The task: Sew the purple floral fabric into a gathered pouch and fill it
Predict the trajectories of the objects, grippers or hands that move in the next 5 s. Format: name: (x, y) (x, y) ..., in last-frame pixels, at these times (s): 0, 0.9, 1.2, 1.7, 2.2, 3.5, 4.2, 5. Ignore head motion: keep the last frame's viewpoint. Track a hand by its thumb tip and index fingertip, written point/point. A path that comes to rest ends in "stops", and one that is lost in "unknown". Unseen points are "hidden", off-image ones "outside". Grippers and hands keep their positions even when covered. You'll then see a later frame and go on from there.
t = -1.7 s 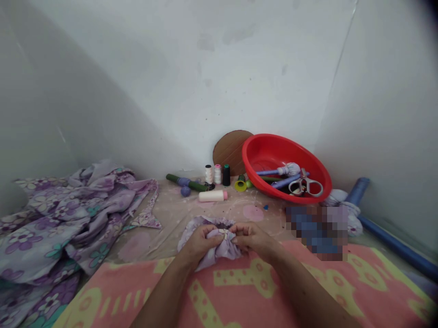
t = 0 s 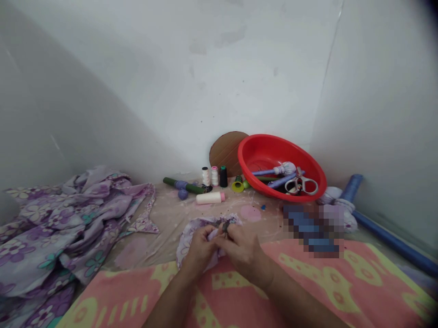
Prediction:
small purple floral fabric pouch: (205, 237) (216, 229) (214, 231) (213, 231) (221, 229) (217, 237) (217, 240) (217, 231)
sewing needle with thread: (219, 233) (221, 228) (222, 227) (218, 231) (204, 278) (240, 215) (233, 228) (233, 223)
left hand: (225, 236)/(222, 239) (208, 221)/(207, 223) (209, 222)/(209, 223) (214, 224)/(213, 229) (213, 224)/(211, 227) (220, 232)/(220, 239) (210, 226)/(211, 238) (204, 225)/(197, 225)

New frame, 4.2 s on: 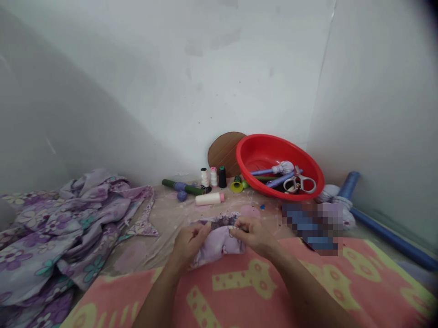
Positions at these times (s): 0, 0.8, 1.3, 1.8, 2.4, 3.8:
sewing needle with thread: (232, 229) (232, 223) (226, 230) (231, 222) (222, 227) (223, 229)
left hand: (209, 227)/(210, 239) (203, 227)/(196, 226) (221, 237)/(216, 234) (216, 229)/(212, 229) (212, 227)/(211, 225) (218, 233)/(217, 233)
right hand: (231, 231)/(236, 236) (230, 226)/(236, 231) (225, 232)/(230, 237) (233, 223)/(233, 229) (228, 233)/(220, 229) (229, 235)/(219, 231)

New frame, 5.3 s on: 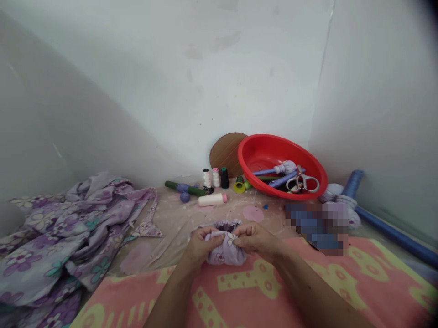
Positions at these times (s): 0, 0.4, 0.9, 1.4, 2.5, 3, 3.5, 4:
left hand: (226, 238)/(221, 239) (224, 240)/(222, 225) (220, 238)/(214, 234) (218, 234)/(213, 228) (220, 235)/(219, 221) (222, 237)/(220, 224) (226, 242)/(226, 228) (223, 240)/(215, 238)

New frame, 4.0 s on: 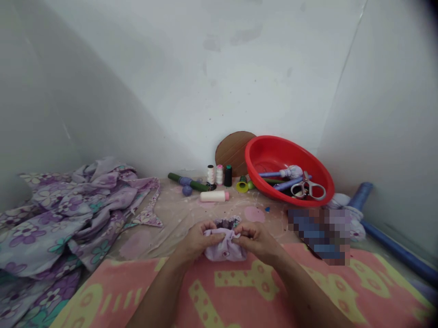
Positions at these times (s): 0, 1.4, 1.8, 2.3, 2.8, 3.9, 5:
left hand: (225, 237)/(216, 234) (222, 233)/(221, 237) (220, 231)/(216, 236) (220, 232)/(217, 236) (220, 231)/(217, 235) (223, 233)/(220, 237) (228, 236)/(225, 240)

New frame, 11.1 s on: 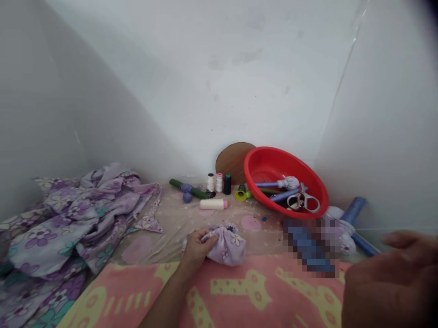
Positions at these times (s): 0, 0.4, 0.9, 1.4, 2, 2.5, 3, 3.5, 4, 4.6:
small purple floral fabric pouch: (223, 246) (220, 247) (212, 249) (210, 249) (217, 255) (218, 249) (206, 238) (206, 252) (209, 258) (209, 261)
sewing needle with thread: hidden hidden (302, 211) (242, 244) hidden hidden hidden hidden hidden hidden
left hand: (218, 237)/(215, 242) (228, 268)/(227, 269) (236, 269)/(234, 271) (238, 270)/(246, 254) (182, 275)/(199, 262) (203, 280)/(210, 270) (197, 229)/(196, 232) (207, 224)/(208, 221) (218, 241)/(215, 238) (217, 244)/(217, 247)

